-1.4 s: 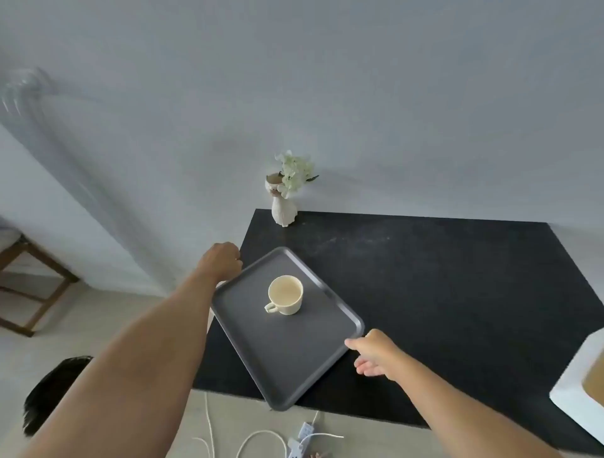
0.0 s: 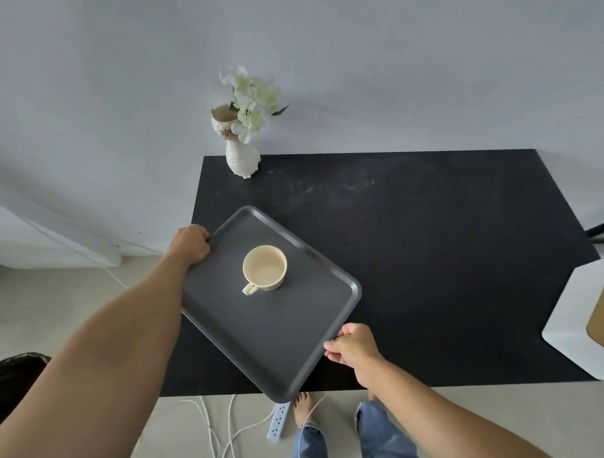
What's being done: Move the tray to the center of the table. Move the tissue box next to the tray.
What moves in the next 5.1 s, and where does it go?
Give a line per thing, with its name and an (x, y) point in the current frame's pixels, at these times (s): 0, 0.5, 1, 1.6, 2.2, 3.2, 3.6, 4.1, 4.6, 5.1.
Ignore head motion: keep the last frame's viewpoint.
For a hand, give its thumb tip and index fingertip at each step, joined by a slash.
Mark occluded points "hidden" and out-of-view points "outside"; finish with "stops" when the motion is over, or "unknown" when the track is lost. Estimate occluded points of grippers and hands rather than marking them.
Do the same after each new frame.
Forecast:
gray tray with a cream cup: (269, 300) (288, 290) (326, 277) (350, 233) (347, 205) (338, 193) stops
left hand: (200, 245)/(207, 241) (217, 250)/(217, 248) (238, 262)/(237, 260) (267, 233)/(266, 227) (273, 207)/(273, 203) (271, 194)/(269, 191) (270, 195)/(267, 195) (279, 186)/(274, 194) (345, 217)/(341, 226) (493, 274)/(460, 270)
right hand: (328, 348)/(329, 343) (374, 316)/(371, 305) (417, 284)/(412, 273) (435, 231)/(428, 224) (419, 200)/(415, 194) (404, 188)/(401, 181) (404, 189)/(401, 184) (411, 185)/(416, 179) (494, 215)/(499, 205) outside

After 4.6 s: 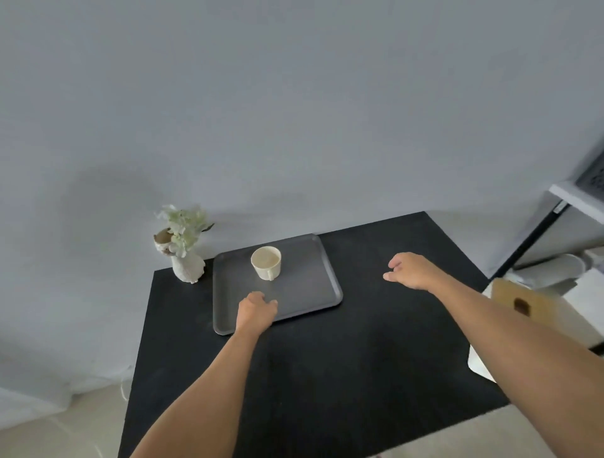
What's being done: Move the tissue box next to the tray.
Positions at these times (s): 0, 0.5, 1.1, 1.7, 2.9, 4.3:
white tissue box with wooden lid: (510, 316) (510, 316) (503, 336) (480, 328) (379, 258) (357, 235)
left hand: (274, 301)/(272, 311) (394, 324)/(376, 326) (524, 365)/(519, 385) (502, 361)/(492, 367) (360, 261)/(369, 250) (339, 232)/(342, 230)
right hand: (385, 275)/(391, 265) (495, 291)/(497, 283) (539, 293)/(534, 280) (531, 292)/(520, 288) (427, 250)/(421, 233) (393, 221)/(388, 211)

